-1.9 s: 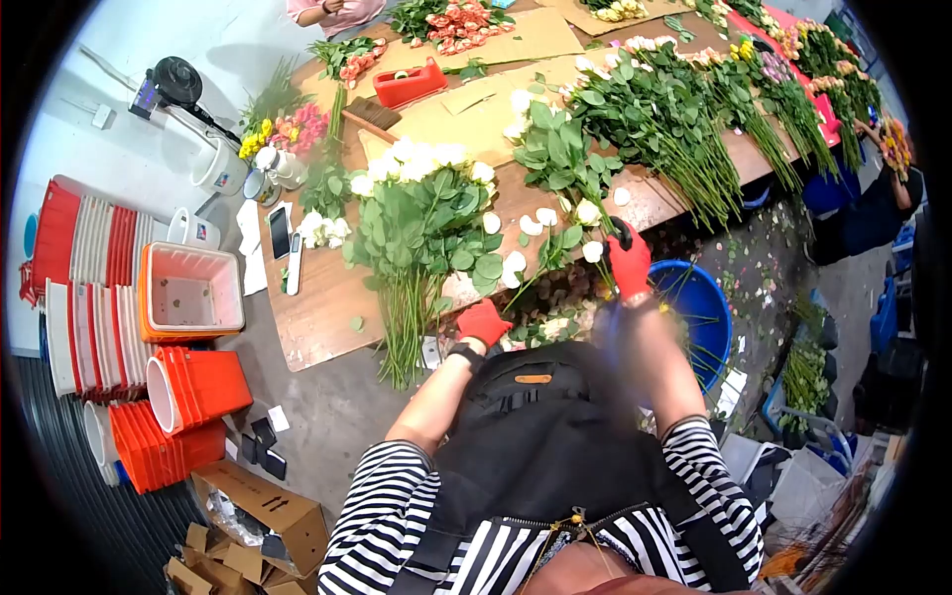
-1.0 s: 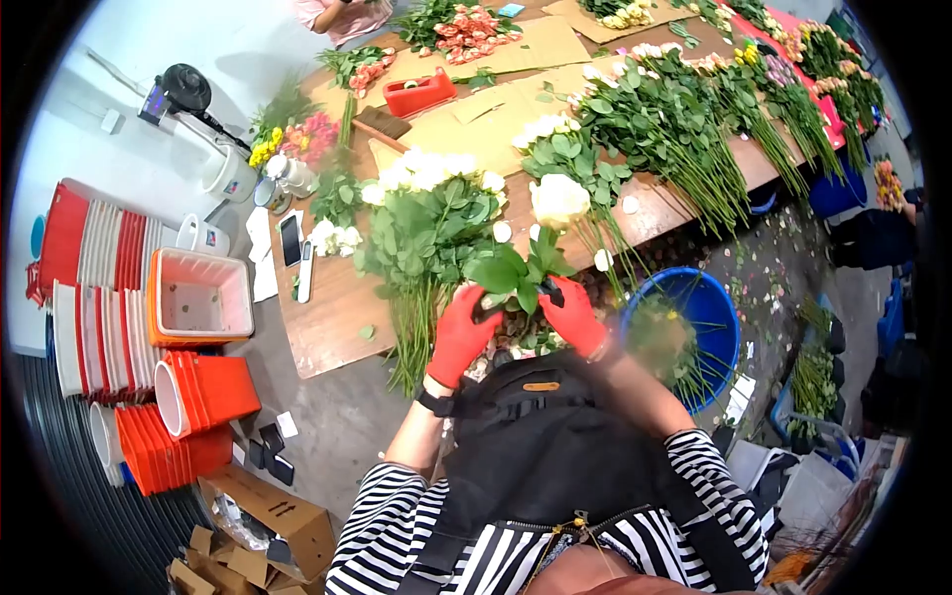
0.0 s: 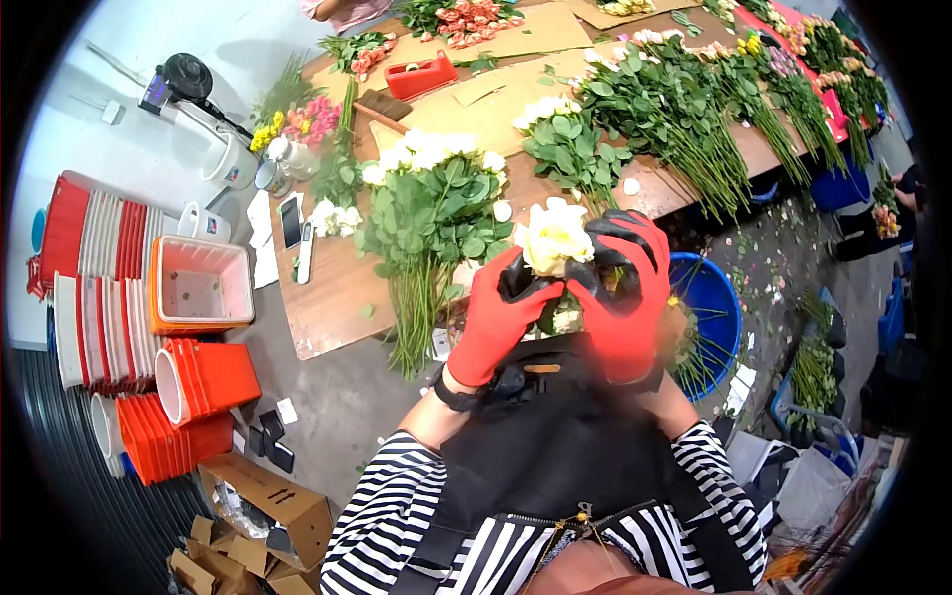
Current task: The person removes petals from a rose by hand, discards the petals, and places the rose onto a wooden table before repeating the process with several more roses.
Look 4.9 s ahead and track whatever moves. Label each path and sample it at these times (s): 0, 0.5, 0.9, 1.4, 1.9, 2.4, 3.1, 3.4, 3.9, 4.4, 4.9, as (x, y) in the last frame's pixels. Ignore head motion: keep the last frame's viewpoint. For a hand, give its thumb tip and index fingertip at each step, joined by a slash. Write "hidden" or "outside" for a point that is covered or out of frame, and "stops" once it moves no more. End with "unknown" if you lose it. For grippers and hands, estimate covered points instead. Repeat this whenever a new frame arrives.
cream rose with leafy stem: (553, 245) (550, 234) (542, 228) (533, 231) (542, 229) (533, 225) (522, 225) (541, 236) (539, 235) (552, 275) (546, 303)
left hand: (549, 284)/(535, 254) (529, 265)/(536, 252) (522, 261)/(519, 241) (523, 267)/(525, 236) (552, 268)/(533, 232) (531, 266)/(515, 232) (530, 255)/(528, 223) (541, 271)/(538, 229) (532, 268)/(511, 233) (534, 295)/(526, 259) (538, 312)/(553, 275)
right hand: (578, 278)/(597, 234) (608, 248)/(613, 224) (605, 252)/(627, 194) (632, 225)/(641, 189) (577, 249)/(597, 214) (629, 284)/(619, 236) (621, 275)/(614, 240) (571, 259)/(586, 201) (617, 227)/(616, 201) (587, 264)/(578, 210) (577, 257)/(564, 237)

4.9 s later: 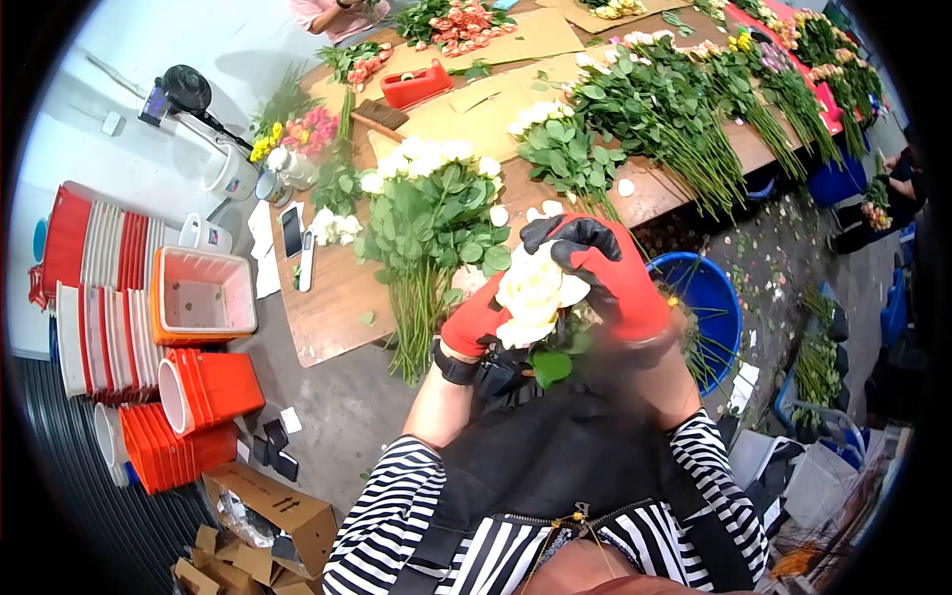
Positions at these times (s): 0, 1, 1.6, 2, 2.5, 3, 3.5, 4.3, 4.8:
cream rose with leafy stem: (538, 300) (559, 162) hidden hidden hidden hidden hidden hidden hidden
cream rose with leafy stem: hidden hidden hidden hidden (571, 179) (504, 237) (474, 223) (467, 190) (499, 213)
left hand: (532, 309)/(546, 274) (459, 252)/(459, 238) (429, 291)/(405, 277) (411, 277)/(403, 266) (520, 302)/(520, 274) (504, 268)/(485, 245) (475, 231)/(485, 216) (468, 221)/(471, 197) (504, 254)/(499, 223)
right hand: (567, 253)/(553, 235) (620, 261)/(621, 243) (592, 264)/(605, 243) (560, 268)/(571, 247) (562, 194)/(562, 174) (530, 277)/(538, 240) (539, 293)/(547, 260) (578, 308)/(572, 255) (570, 266)/(567, 233)

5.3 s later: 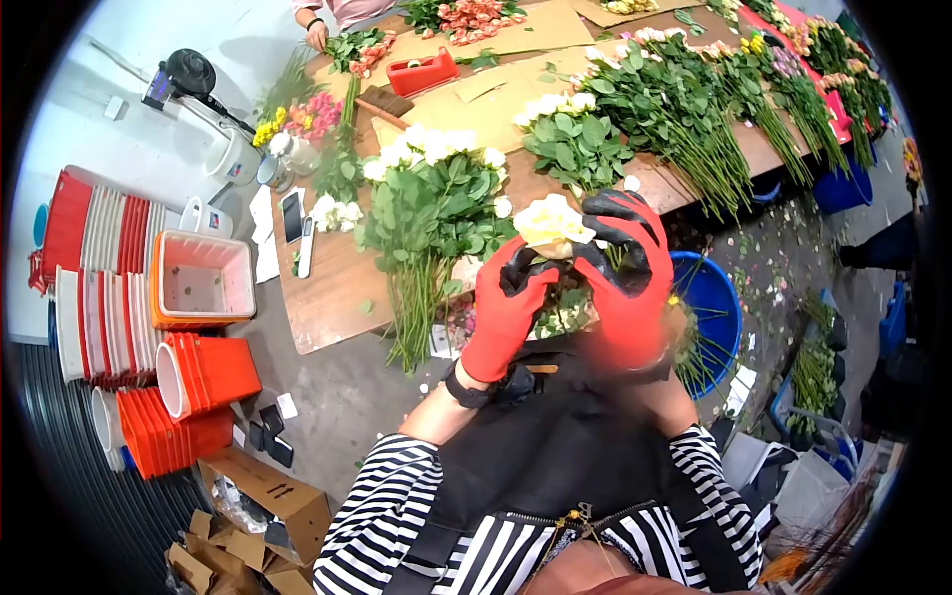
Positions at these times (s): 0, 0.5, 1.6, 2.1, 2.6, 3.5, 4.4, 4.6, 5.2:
cream rose with leafy stem: (549, 232) (547, 230) (553, 223) (546, 219) (543, 222) (541, 223) (489, 150) (579, 152) hidden
left hand: (540, 278)/(531, 244) (536, 272)/(531, 239) (554, 262)/(535, 227) (539, 256)/(529, 231) (543, 254)/(532, 237) (532, 261)/(517, 231) (444, 230)/(441, 213) (442, 272)/(418, 254) (422, 275)/(409, 268)
right hand: (577, 255)/(592, 219) (638, 238)/(656, 195) (577, 250)/(591, 212) (612, 244)/(613, 200) (573, 263)/(580, 240) (643, 236)/(626, 217) (613, 263)/(616, 239) (628, 232)/(636, 212) (578, 262)/(589, 244)

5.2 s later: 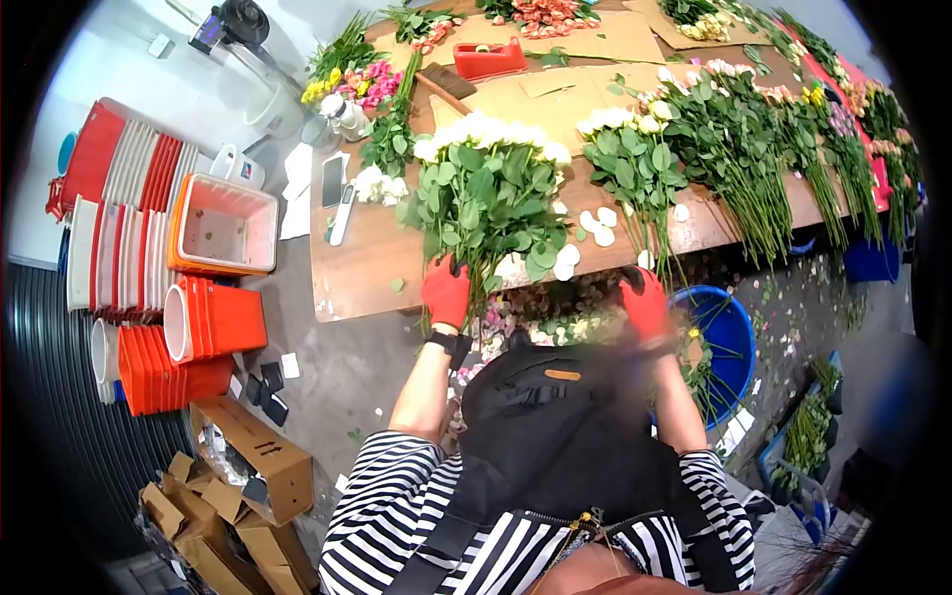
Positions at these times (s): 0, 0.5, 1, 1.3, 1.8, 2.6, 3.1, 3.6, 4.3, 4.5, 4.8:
cream rose with leafy stem: hidden (521, 155) (655, 214) (621, 219) (599, 239) (618, 247) (624, 261) (620, 258) (619, 258) (626, 261) (613, 251)
left hand: (464, 267)/(452, 258) (500, 277)/(489, 257) (568, 268)/(564, 229) (622, 257)/(608, 213) (590, 272)/(600, 244) (612, 287)/(598, 252) (613, 296)/(596, 259) (611, 299)/(613, 263) (596, 290)/(583, 255) stops
right hand: (622, 284)/(636, 268) (570, 260)/(575, 229) (593, 281)/(616, 261) (594, 305)/(613, 285) (636, 279)/(633, 257) (656, 287)/(677, 255) (652, 297)/(682, 264) (676, 323)/(686, 293) (663, 269)/(680, 240) (683, 260)/(684, 234) (734, 280)/(720, 250)

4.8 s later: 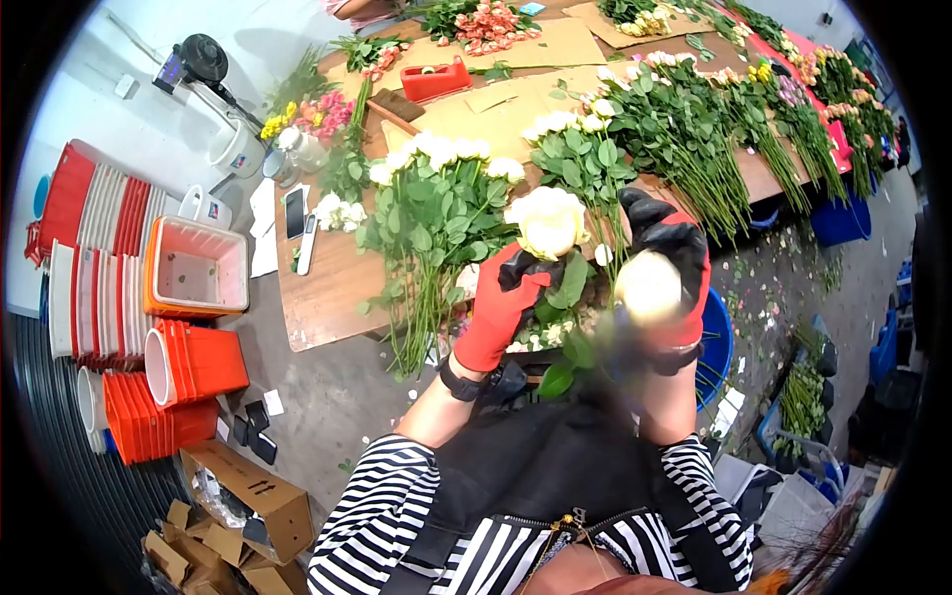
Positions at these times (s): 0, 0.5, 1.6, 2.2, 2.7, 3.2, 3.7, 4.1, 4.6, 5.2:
cream rose with leafy stem: (552, 238) (561, 244) (546, 239) (565, 240) (540, 223) (556, 233) (553, 241) (561, 256) (460, 225) (599, 167)
left hand: (537, 274)/(527, 244) (549, 285)/(542, 247) (545, 275)/(522, 246) (545, 257)/(528, 239) (547, 257)/(526, 230) (556, 270)/(546, 236) (547, 275)/(545, 237) (551, 281)/(556, 249) (433, 225)/(450, 202) (454, 277)/(431, 251)
right hand: (670, 242)/(652, 218) (595, 258)/(606, 222) (569, 300)/(580, 266) (596, 276)/(618, 225) (628, 284)/(616, 249) (593, 252)/(604, 217) (663, 234)/(641, 207) (604, 237)/(590, 220) (589, 302)/(587, 255) (627, 255)/(639, 237)

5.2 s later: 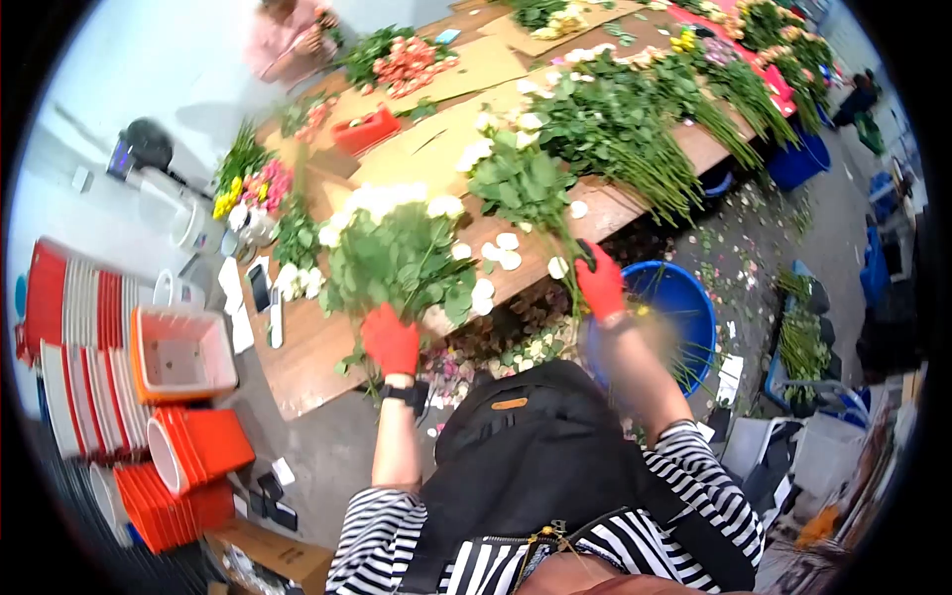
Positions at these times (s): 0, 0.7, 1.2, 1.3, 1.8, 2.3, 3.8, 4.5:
cream rose with leafy stem: hidden hidden (436, 191) (457, 198) (457, 243) (495, 276) (514, 272) (513, 264)
left hand: (413, 325)/(385, 305) (374, 332)/(373, 321) (463, 332)/(443, 304) (478, 333)/(461, 303) (471, 275)/(462, 246) (484, 318)/(477, 282) (512, 306)/(509, 275) (511, 298)/(481, 265)
right hand: (574, 265)/(583, 245) (525, 304)/(532, 288) (469, 301)/(478, 259) (490, 296)/(498, 262) (525, 334)/(524, 307) (558, 307)/(558, 253) (585, 286)/(603, 251) (585, 265)/(591, 241)

